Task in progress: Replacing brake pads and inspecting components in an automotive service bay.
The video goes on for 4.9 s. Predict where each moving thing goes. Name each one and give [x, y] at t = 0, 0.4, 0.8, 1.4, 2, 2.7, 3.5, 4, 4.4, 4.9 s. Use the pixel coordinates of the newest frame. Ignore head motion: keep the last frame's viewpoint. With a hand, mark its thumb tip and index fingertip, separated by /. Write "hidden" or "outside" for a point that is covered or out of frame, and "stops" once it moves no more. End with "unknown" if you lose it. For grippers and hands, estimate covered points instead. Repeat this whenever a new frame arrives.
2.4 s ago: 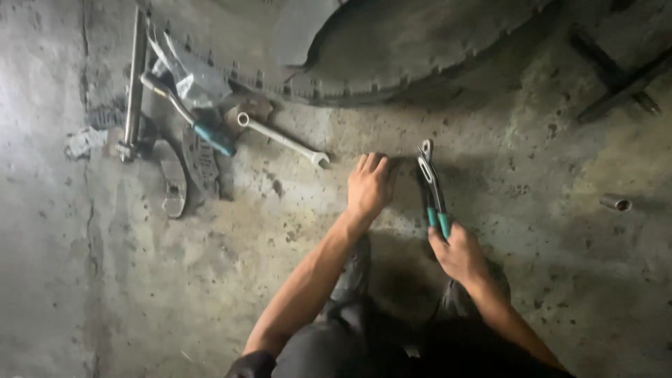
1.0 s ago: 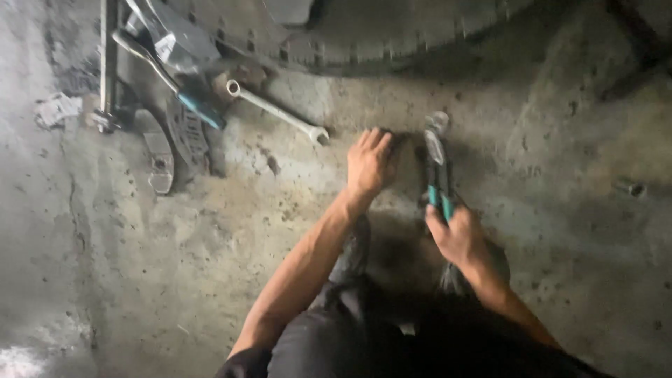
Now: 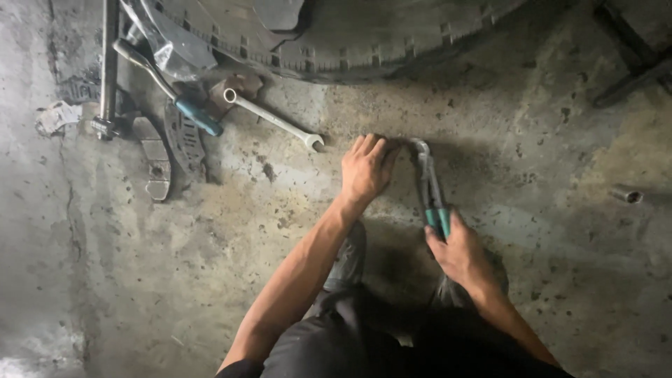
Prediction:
teal-handled groove-joint pliers: [432, 191] [447, 175] [426, 188] [427, 191] [426, 191] [437, 189] [490, 174] [486, 244] [524, 265] [508, 264]
small metal brake pad clip: hidden hidden hidden hidden hidden hidden [407, 141] [414, 169] [399, 202] [386, 209]
left hand: [397, 148]/[393, 141] [397, 148]/[391, 143] [397, 146]/[393, 140] [394, 149]/[389, 140] [394, 149]/[389, 143] [396, 152]/[394, 144] [404, 144]/[400, 138] [397, 164]/[405, 151] [389, 196]/[405, 182] [372, 205]/[398, 178]
right hand: [427, 227]/[441, 213] [430, 217]/[446, 208] [424, 226]/[440, 218] [426, 224]/[441, 219] [426, 224]/[438, 221] [421, 230]/[435, 226] [484, 209]/[491, 207] [516, 298]/[503, 280] [569, 348]/[545, 284] [561, 353]/[537, 285]

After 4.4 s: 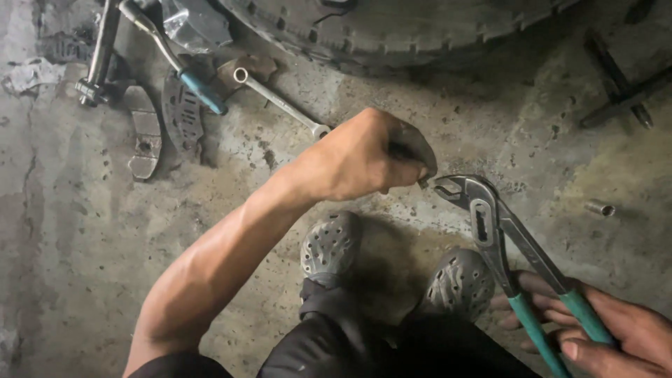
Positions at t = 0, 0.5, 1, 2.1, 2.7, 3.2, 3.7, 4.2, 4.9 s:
teal-handled groove-joint pliers: [514, 262] [502, 260] [500, 270] [511, 274] [514, 281] [515, 277] [505, 281] [501, 277] [505, 270]
small metal brake pad clip: [424, 180] [407, 189] [413, 195] [404, 186] [417, 196] [428, 192] [426, 192] [420, 194] [417, 183]
left hand: [417, 172]/[430, 163] [397, 181]/[419, 161] [407, 186]/[424, 160] [391, 183]/[420, 136] [404, 191]/[437, 143] [420, 177]/[447, 133] [422, 177]/[428, 148] [417, 177]/[419, 160] [414, 178]/[416, 162]
right hand: [556, 338]/[532, 281] [548, 343]/[525, 282] [548, 353]/[509, 292] [552, 361]/[497, 296] [560, 374]/[503, 310] [557, 344]/[498, 300] [538, 316]/[507, 305] [538, 367]/[512, 293] [543, 361]/[512, 297]

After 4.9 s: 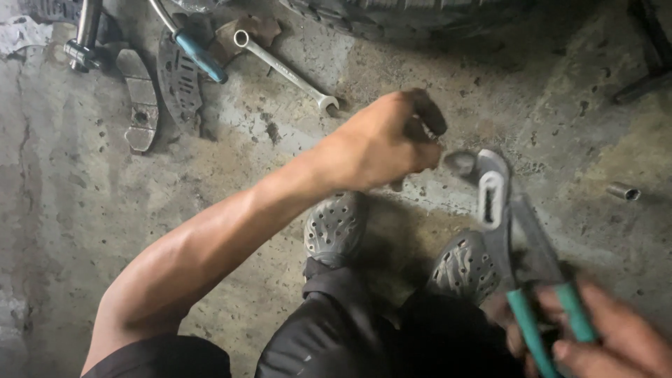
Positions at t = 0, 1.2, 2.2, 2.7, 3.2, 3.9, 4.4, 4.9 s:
teal-handled groove-joint pliers: [520, 252] [545, 213] stops
new dark grey brake pad: hidden outside [478, 153] [470, 229] [537, 191] [410, 142] [364, 192] [383, 158]
small metal brake pad clip: [436, 158] hidden hidden hidden hidden [470, 244] [459, 331] [465, 309]
left hand: [434, 152]/[435, 134] outside [445, 127]/[480, 102] [456, 230]/[471, 173] [515, 241]/[539, 168] [322, 76]/[447, 127] [285, 142]/[406, 177] [265, 124]/[409, 152]
right hand: [558, 345]/[527, 281] outside [535, 130]/[529, 118] [526, 124]/[516, 103] [521, 149]/[477, 123] [496, 262]/[484, 220] [462, 358]/[457, 319] [463, 331]/[473, 288]

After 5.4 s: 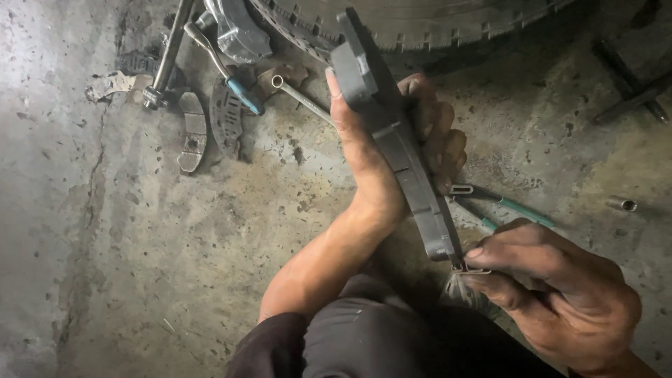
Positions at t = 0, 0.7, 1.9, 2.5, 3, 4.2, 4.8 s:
teal-handled groove-joint pliers: [539, 216] [539, 216] [539, 216] [539, 216] [484, 205] [501, 210] [437, 168]
new dark grey brake pad: [397, 142] [417, 138] [425, 132] [380, 135] [380, 135] [380, 135] [385, 129]
small metal brake pad clip: [471, 271] [478, 257] hidden [454, 171] [421, 175] hidden hidden
left hand: [315, 106]/[414, 139] [346, 83]/[431, 117] [373, 66]/[428, 108] [443, 166]/[443, 150] [420, 173]/[415, 175] [396, 157]/[400, 145] [387, 139]/[384, 124]
right hand: [474, 276]/[482, 250] [480, 270]/[487, 243] [492, 264]/[486, 242] [459, 166]/[470, 163] [467, 219]/[491, 186] [502, 206]/[488, 204] [430, 203]/[449, 156]

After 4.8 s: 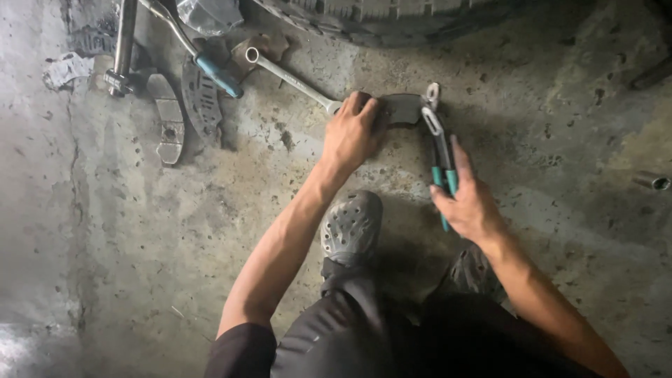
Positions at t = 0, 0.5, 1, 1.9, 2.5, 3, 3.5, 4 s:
teal-handled groove-joint pliers: [441, 152] [418, 151] [424, 146] [424, 144] [425, 143] [458, 154] [444, 151] [444, 149]
right hand: [433, 190]/[455, 138] [418, 190]/[434, 135] [418, 179]/[444, 131] [419, 185]/[434, 132] [426, 178]/[441, 126] [440, 183]/[461, 168] [431, 184]/[452, 152] [433, 178]/[459, 155]

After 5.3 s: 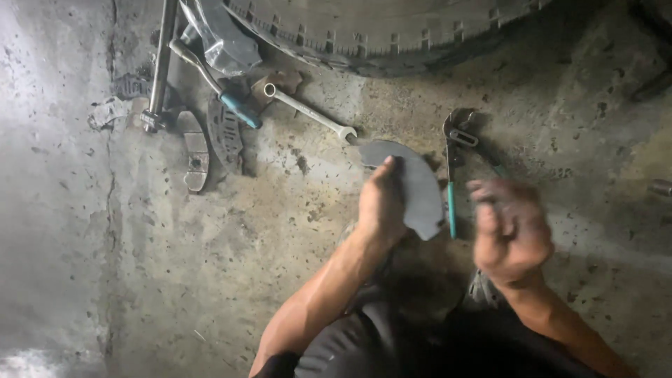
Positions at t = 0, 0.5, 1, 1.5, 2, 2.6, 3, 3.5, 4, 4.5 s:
new dark grey brake pad: [412, 184] [451, 188] [482, 253] [454, 295] [396, 127] [358, 166] [335, 204] [357, 181] [402, 188] [377, 193]
small metal brake pad clip: hidden hidden hidden hidden hidden [466, 218] [421, 289] [420, 295] [455, 273] [436, 297]
left hand: [393, 158]/[422, 157] [455, 193]/[453, 166] [476, 244]/[485, 189] [448, 319]/[512, 263] [314, 53]/[379, 51] [270, 104]/[357, 85] [317, 139]/[333, 156] [333, 116]/[365, 140] [354, 102]/[405, 128] [328, 110]/[368, 158]
right hand: [493, 194]/[495, 176] [478, 173]/[468, 168] [491, 148]/[496, 133] [431, 209]/[420, 215] [491, 152]/[484, 140] [488, 221]/[472, 194] [443, 307]/[429, 283] [450, 313]/[434, 291] [469, 295]/[464, 256] [462, 308]/[445, 287]

